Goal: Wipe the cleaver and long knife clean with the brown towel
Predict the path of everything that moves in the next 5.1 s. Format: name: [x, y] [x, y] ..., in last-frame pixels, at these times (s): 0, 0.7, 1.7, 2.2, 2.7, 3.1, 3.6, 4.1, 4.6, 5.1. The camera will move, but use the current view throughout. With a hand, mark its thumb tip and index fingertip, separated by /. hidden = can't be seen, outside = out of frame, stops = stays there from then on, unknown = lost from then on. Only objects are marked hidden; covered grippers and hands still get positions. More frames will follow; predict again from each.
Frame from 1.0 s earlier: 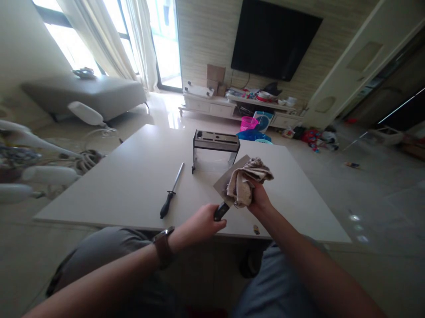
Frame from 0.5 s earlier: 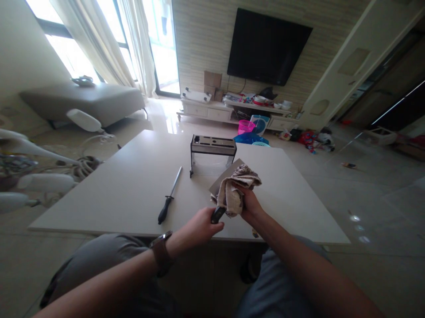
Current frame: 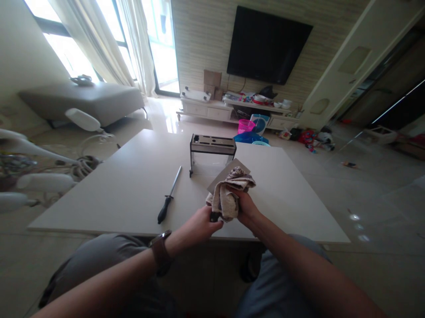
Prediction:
steel cleaver with black handle: [226, 181] [225, 182] [221, 173] [221, 170] [223, 165] [225, 169] [230, 161] [226, 165] stops
brown patterned towel: [230, 192] [230, 192] [224, 188] [228, 181] [227, 180] [240, 171] [230, 179] [241, 174] [227, 184] [227, 184]
left hand: [225, 222]/[226, 221] [224, 222]/[225, 222] [210, 213]/[214, 211] [213, 214]/[214, 212] [211, 208]/[209, 207] [214, 206]/[208, 206] [218, 206]/[226, 201] [213, 200]/[206, 201] [214, 207]/[217, 207] [215, 207]/[217, 208]
right hand: [227, 187]/[226, 184] [227, 187]/[226, 184] [219, 182]/[220, 181] [222, 178]/[223, 176] [222, 177]/[225, 173] [235, 169]/[237, 167] [223, 178]/[228, 172] [232, 173]/[236, 168] [221, 182]/[225, 175] [220, 181]/[224, 178]

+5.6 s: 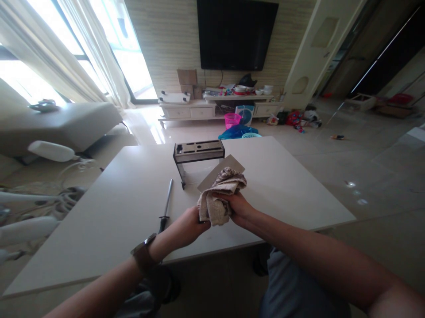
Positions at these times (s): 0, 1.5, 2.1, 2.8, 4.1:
steel cleaver with black handle: [218, 174] [218, 175] [218, 175] [218, 175] [218, 186]
brown patterned towel: [221, 194] [221, 194] [221, 195] [221, 194] [245, 169]
left hand: [212, 222]/[214, 223] [212, 223]/[215, 222] [213, 223]/[215, 223] [213, 223]/[215, 221] [213, 226]/[205, 226]
right hand: [213, 194]/[216, 188] [213, 195]/[216, 189] [213, 195]/[216, 188] [213, 195]/[216, 189] [242, 164]/[240, 165]

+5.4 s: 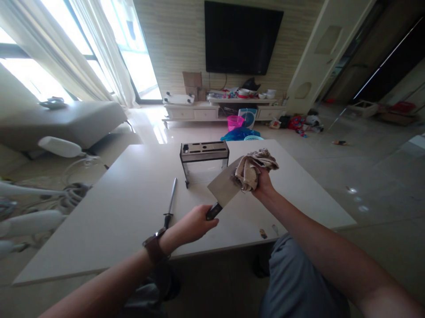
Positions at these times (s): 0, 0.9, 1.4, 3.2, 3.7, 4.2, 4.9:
steel cleaver with black handle: [226, 185] [221, 176] [221, 172] [220, 170] [225, 171] [224, 184] [225, 169]
brown patterned towel: [253, 168] [223, 194] [224, 192] [228, 189] [228, 192] [253, 168] [228, 191]
left hand: [218, 221]/[211, 223] [218, 219]/[221, 216] [216, 218]/[214, 220] [216, 217]/[212, 219] [220, 222]/[219, 222] [215, 221]/[204, 223] [220, 217]/[223, 216]
right hand: [251, 162]/[249, 161] [217, 194]/[218, 189] [217, 193]/[220, 185] [220, 192]/[222, 183] [220, 193]/[224, 184] [252, 163]/[252, 162] [221, 192]/[224, 182]

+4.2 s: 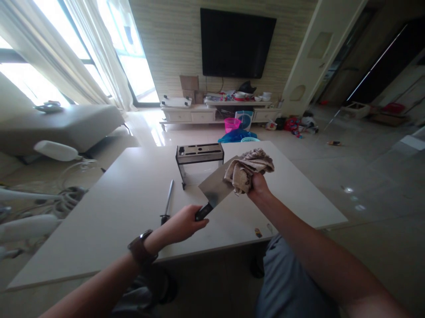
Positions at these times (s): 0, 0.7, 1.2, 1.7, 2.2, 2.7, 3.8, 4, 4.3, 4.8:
steel cleaver with black handle: [218, 185] [219, 170] [216, 168] [220, 170] [220, 172] [220, 172] [219, 172] [219, 173] [216, 171] [219, 173]
brown patterned towel: [246, 169] [222, 191] [227, 186] [222, 192] stops
left hand: [210, 221]/[199, 223] [215, 217]/[218, 216] [207, 212]/[202, 214] [216, 219]/[220, 218] [213, 220]/[218, 218] [213, 221]/[219, 217] [214, 222]/[216, 220] [216, 224]/[213, 224] [209, 216]/[205, 219] [217, 224]/[217, 222]
right hand: [245, 164]/[246, 163] [215, 192]/[219, 183] [220, 187]/[224, 178] [215, 194]/[220, 183] [215, 193]/[219, 184] stops

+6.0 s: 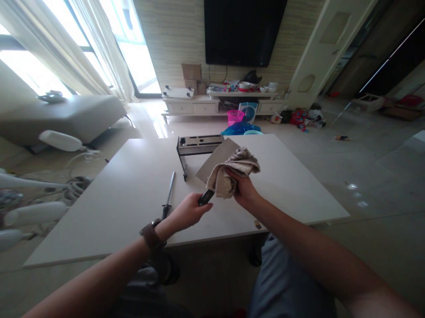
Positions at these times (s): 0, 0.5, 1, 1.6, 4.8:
steel cleaver with black handle: [217, 163] [220, 168] [225, 171] [221, 164] hidden
brown patterned towel: [232, 170] [238, 168] [255, 159] [221, 184] [220, 182]
left hand: [213, 205]/[205, 211] [216, 208]/[205, 213] [217, 205]/[205, 209] [214, 208]/[215, 210] unknown
right hand: [226, 170]/[229, 166] [234, 164]/[236, 161] [250, 152]/[249, 152] [213, 184]/[218, 177] [212, 183]/[215, 171]

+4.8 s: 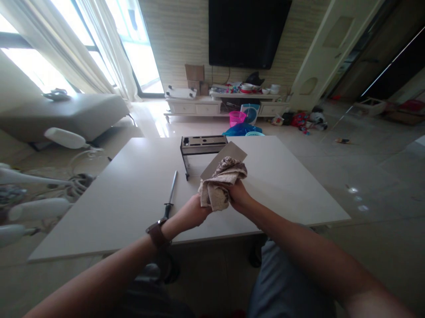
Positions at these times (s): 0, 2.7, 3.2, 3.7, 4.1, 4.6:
steel cleaver with black handle: hidden [212, 151] [226, 157] [225, 160] [224, 157] [220, 180]
brown patterned towel: [222, 182] hidden [234, 179] [240, 170] [226, 183] [247, 165]

